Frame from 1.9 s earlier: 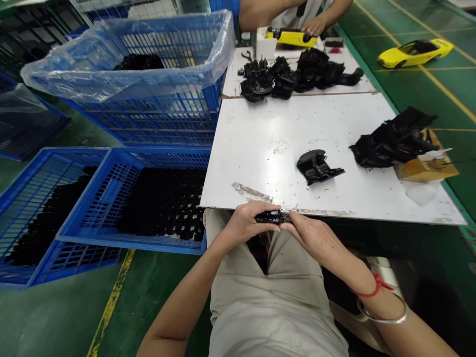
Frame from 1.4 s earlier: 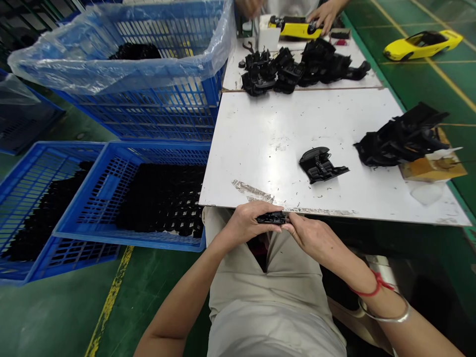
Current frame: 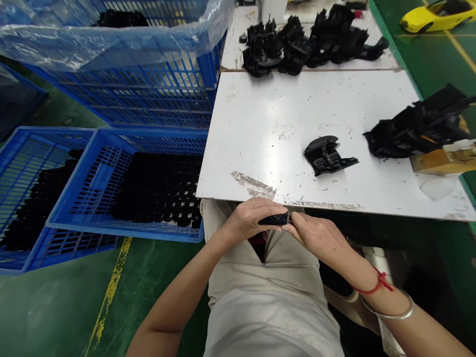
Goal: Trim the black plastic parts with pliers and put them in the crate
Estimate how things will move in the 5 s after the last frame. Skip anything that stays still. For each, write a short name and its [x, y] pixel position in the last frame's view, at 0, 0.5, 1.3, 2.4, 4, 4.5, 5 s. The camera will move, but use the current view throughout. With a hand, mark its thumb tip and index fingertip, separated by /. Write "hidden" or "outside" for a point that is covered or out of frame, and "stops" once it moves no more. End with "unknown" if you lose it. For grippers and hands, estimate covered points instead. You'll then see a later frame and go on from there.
black plastic toy car interior part: [274, 219] [275, 219] [276, 220] [275, 220] [277, 234] [278, 249] [277, 224]
red-handled cutting pliers: [293, 220] [293, 221] [293, 223] [298, 227] [295, 242] [298, 240] [305, 218]
left hand: [285, 230]/[289, 213] [285, 228]/[289, 213] [286, 230]/[290, 214] [285, 230]/[291, 213] [279, 242]/[281, 219] [292, 276]/[288, 219] [292, 248]/[287, 214]
right hand: [285, 226]/[297, 229] [287, 224]/[297, 228] [289, 226]/[296, 233] [307, 231]/[306, 237] [285, 240]/[281, 223] [286, 244]/[273, 226] [294, 223]/[288, 215]

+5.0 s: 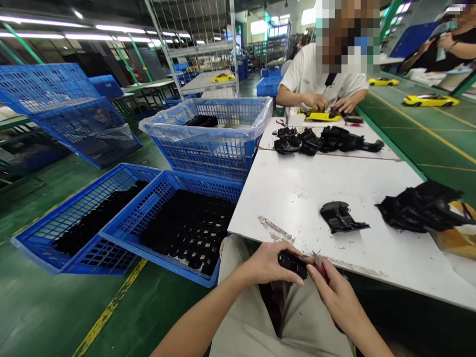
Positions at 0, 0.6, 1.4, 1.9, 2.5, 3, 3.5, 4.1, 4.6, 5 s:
black plastic toy car interior part: [293, 264] [286, 253] stops
red-handled cutting pliers: [319, 266] [308, 267] [303, 263] [302, 265] hidden hidden hidden hidden hidden hidden
left hand: [306, 287]/[302, 257] [297, 268]/[294, 250] stops
right hand: [308, 266]/[304, 261] [313, 275]/[304, 264] [324, 273]/[307, 263] [322, 275]/[309, 271] [316, 271]/[306, 270] [317, 272]/[307, 272] [314, 270]/[305, 271] stops

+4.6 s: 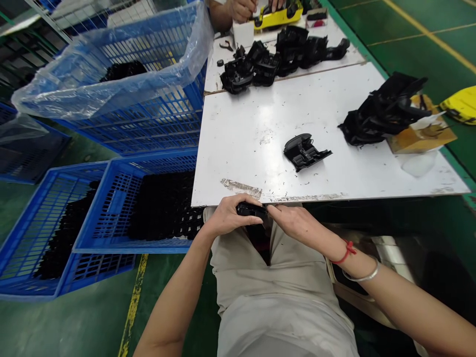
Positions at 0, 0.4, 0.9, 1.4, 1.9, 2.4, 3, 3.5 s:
right hand: [279, 214]/[273, 216] [281, 214]/[275, 215] [272, 219]/[273, 221] [275, 219]/[282, 225] [275, 219]/[280, 225] [275, 219]/[283, 225] stops

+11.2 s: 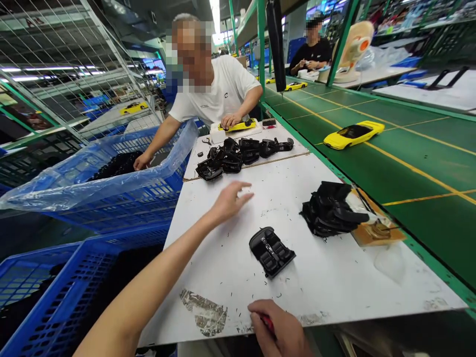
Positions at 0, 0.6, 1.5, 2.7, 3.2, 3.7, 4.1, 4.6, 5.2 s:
black plastic toy car interior part: [271, 252] [262, 270] outside outside outside outside outside outside outside
red-handled cutting pliers: [267, 322] [276, 332] outside outside outside outside outside outside outside
left hand: [249, 194]/[250, 185] [248, 274]/[251, 247] outside/[212, 332] outside outside/[222, 356] outside outside outside outside
right hand: [255, 317]/[248, 315] [259, 327]/[254, 324] outside outside outside outside outside outside outside

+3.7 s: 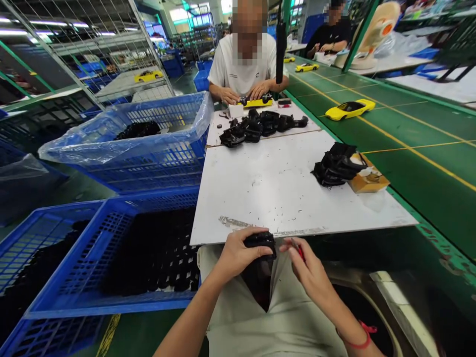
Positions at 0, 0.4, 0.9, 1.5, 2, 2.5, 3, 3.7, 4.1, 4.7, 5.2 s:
red-handled cutting pliers: [298, 251] [285, 249] [281, 246] [280, 247] [279, 246] stops
right hand: [289, 249]/[284, 242] [285, 248]/[277, 250] [274, 251]/[285, 256] stops

